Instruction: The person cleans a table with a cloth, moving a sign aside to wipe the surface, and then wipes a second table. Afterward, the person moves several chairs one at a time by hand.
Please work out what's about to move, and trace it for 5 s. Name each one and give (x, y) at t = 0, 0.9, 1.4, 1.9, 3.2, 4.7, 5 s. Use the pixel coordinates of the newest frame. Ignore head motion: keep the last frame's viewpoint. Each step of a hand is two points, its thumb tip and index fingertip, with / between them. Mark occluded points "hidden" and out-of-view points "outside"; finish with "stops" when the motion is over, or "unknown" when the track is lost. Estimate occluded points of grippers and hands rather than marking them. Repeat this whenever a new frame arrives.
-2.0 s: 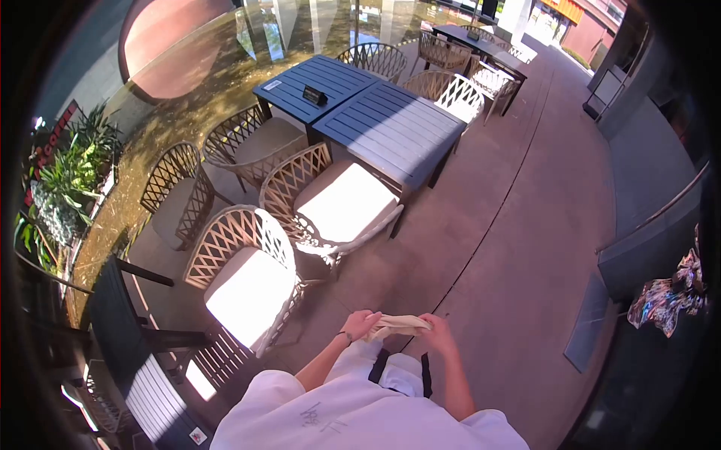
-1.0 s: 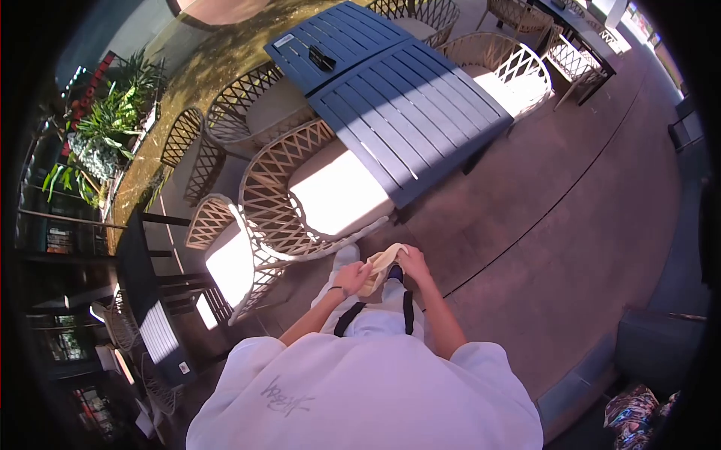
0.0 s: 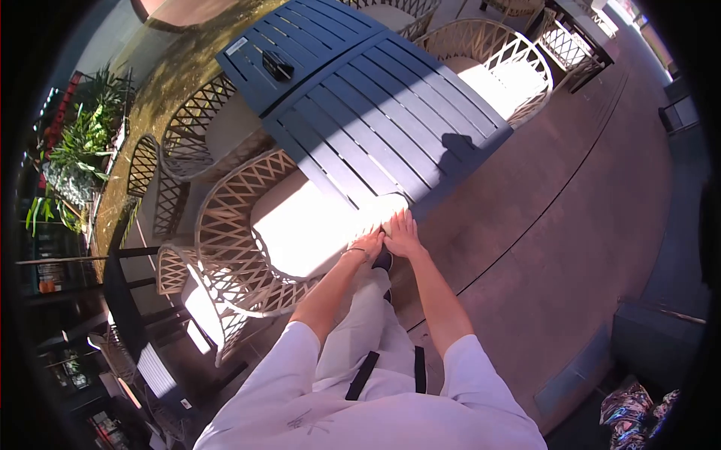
beige cleaning cloth: (382, 213) (383, 211) (313, 156) (301, 121) (473, 126) (489, 122) (484, 125)
left hand: (383, 236)/(377, 220) (385, 239)/(379, 214) (318, 165)/(310, 152) (310, 134)/(300, 122) (491, 139)/(466, 139) (509, 122)/(487, 137) (504, 125)/(482, 141)
right hand: (384, 237)/(395, 211) (385, 238)/(394, 210) (326, 173)/(325, 157) (308, 135)/(303, 115) (479, 143)/(474, 125) (505, 121)/(489, 115) (501, 121)/(485, 115)

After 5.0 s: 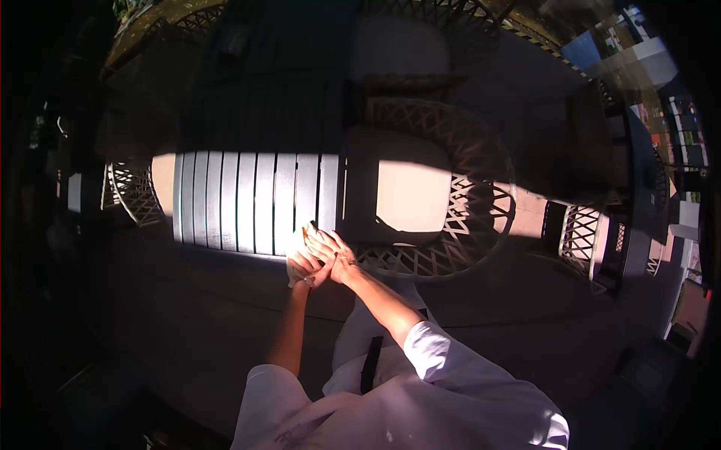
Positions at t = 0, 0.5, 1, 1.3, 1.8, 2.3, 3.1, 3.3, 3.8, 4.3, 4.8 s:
beige cleaning cloth: (305, 245) (303, 248) (301, 248) (300, 249) (294, 209) (281, 105) (289, 78) (309, 87) (313, 88) stops
left hand: (334, 261)/(306, 252) (337, 260)/(308, 252) (336, 258)/(310, 252) (335, 259)/(308, 252) (315, 217)/(299, 211) (286, 121)/(268, 120) (306, 80)/(289, 78) (329, 91)/(313, 85) stops
right hand: (317, 259)/(306, 241) (320, 263)/(308, 243) (318, 264)/(306, 245) (317, 264)/(305, 245) (301, 221)/(300, 198) (287, 111)/(280, 95) (306, 80)/(291, 66) (329, 89)/(315, 72) (328, 104)/(320, 73) (330, 115)/(321, 82) (324, 111)/(317, 81)

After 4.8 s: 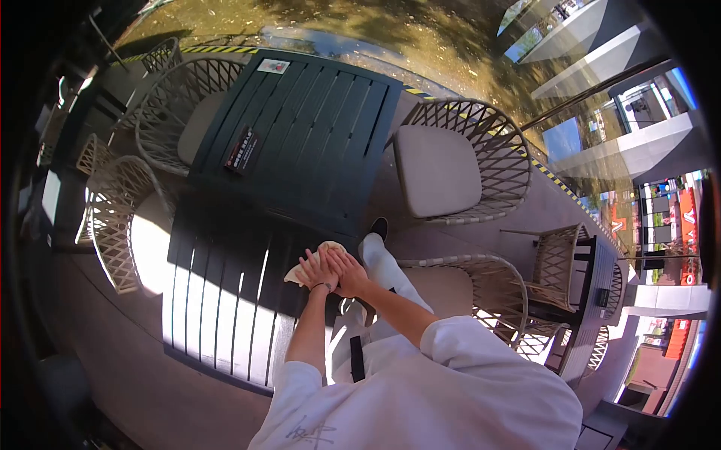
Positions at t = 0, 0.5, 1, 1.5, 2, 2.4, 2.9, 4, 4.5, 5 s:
beige cleaning cloth: (319, 261) (315, 231) (315, 113) (351, 151) (364, 78) (343, 118) (343, 120) (366, 93) (295, 67) (316, 75)
left hand: (335, 264)/(319, 248) (329, 238)/(311, 221) (320, 123)/(306, 114) (365, 165)/(349, 154) (367, 92)/(364, 81) (358, 135)/(342, 131) (366, 134)/(342, 127) (393, 95)/(370, 104) (315, 65)/(298, 69) (339, 62)/(325, 72)
right hand: (330, 290)/(327, 254) (333, 246)/(324, 223) (329, 118)/(322, 103) (374, 154)/(363, 140) (378, 83)/(377, 72) (360, 124)/(355, 107) (355, 129)/(353, 111) (382, 81)/(366, 76) (306, 62)/(293, 56) (327, 65)/(310, 65)

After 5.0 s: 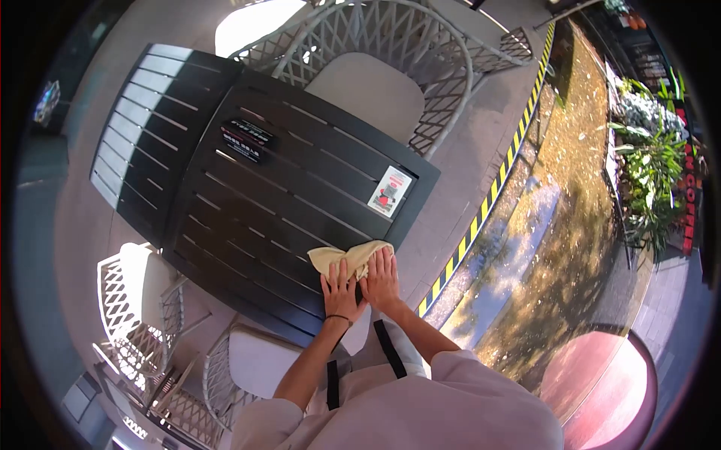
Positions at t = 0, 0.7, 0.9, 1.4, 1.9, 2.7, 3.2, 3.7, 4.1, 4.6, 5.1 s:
beige cleaning cloth: (353, 259) (360, 161) (336, 162) (297, 119) (291, 141) (381, 154) (339, 199) (314, 219) (182, 191) (245, 141) (210, 139)
black tabletop sign: (247, 141) (247, 141) (247, 141) (256, 134) (339, 188) (377, 202) (380, 220) (244, 249) (206, 229) (202, 179) (199, 198)
left hand: (366, 296)/(355, 272) (359, 181)/(357, 167) (325, 180)/(326, 174) (265, 145)/(240, 144) (342, 200)/(321, 188) (350, 194)/(342, 212) (319, 216)/(332, 225) (201, 273)/(219, 263) (179, 250)/(182, 243) (172, 198)/(177, 193) (167, 206)/(171, 203)
right hand: (363, 278)/(373, 254) (361, 181)/(375, 147) (331, 198)/(329, 155) (295, 138)/(296, 121) (296, 149)/(300, 145) (378, 162)/(375, 158) (350, 208)/(335, 208) (334, 230)/(301, 220) (196, 199)/(175, 191) (257, 150)/(235, 140) (224, 141)/(202, 132)

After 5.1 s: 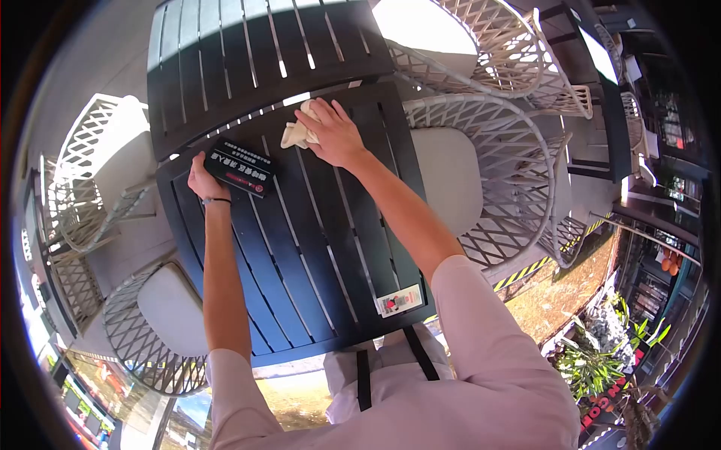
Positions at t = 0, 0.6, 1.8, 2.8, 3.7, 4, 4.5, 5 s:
beige cleaning cloth: (303, 126) (414, 261) (474, 284) (315, 428) (204, 398) (168, 394) (135, 374) (64, 236)
black tabletop sign: (240, 168) (307, 141) (297, 149) (297, 149) (297, 149) (297, 149) (297, 149) hidden
left hand: (201, 151)/(208, 151) (276, 110)/(283, 110) (471, 299)/(463, 293) (305, 433)/(306, 418) (203, 405)/(205, 398) (167, 404)/(168, 398) (135, 374)/(140, 369) (52, 245)/(60, 244)
right hand: (314, 141)/(303, 111) (415, 279)/(414, 251) (485, 279)/(479, 275) (321, 436)/(313, 427) (209, 408)/(202, 389) (173, 400)/(166, 383) (124, 380)/(123, 369) (65, 217)/(67, 210)

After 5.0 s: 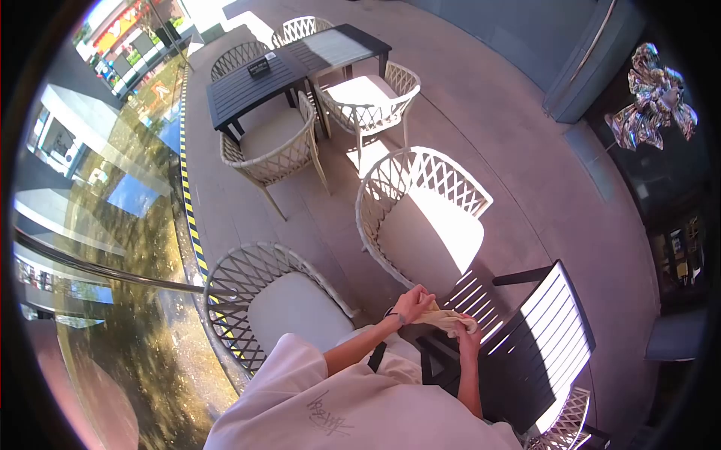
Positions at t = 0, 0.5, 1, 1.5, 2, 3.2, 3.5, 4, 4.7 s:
beige cleaning cloth: (442, 319) (410, 263) (369, 198) (302, 150) (229, 147) (186, 132) (186, 112) (218, 98) (224, 98)
left hand: (432, 297)/(425, 296) (388, 241)/(379, 233) (338, 182)/(335, 189) (282, 170)/(283, 176) (205, 158)/(214, 165) (172, 138)/(174, 141) (176, 109)/(178, 113) (205, 99)/(205, 98) (213, 105)/(221, 97)
right hand: (458, 322)/(460, 317) (444, 289)/(444, 287) (405, 208)/(409, 204) (306, 120)/(310, 125) (239, 126)/(243, 131) (203, 117)/(204, 120) (208, 95)/(209, 97) (234, 97)/(239, 94) (217, 99)/(227, 94)

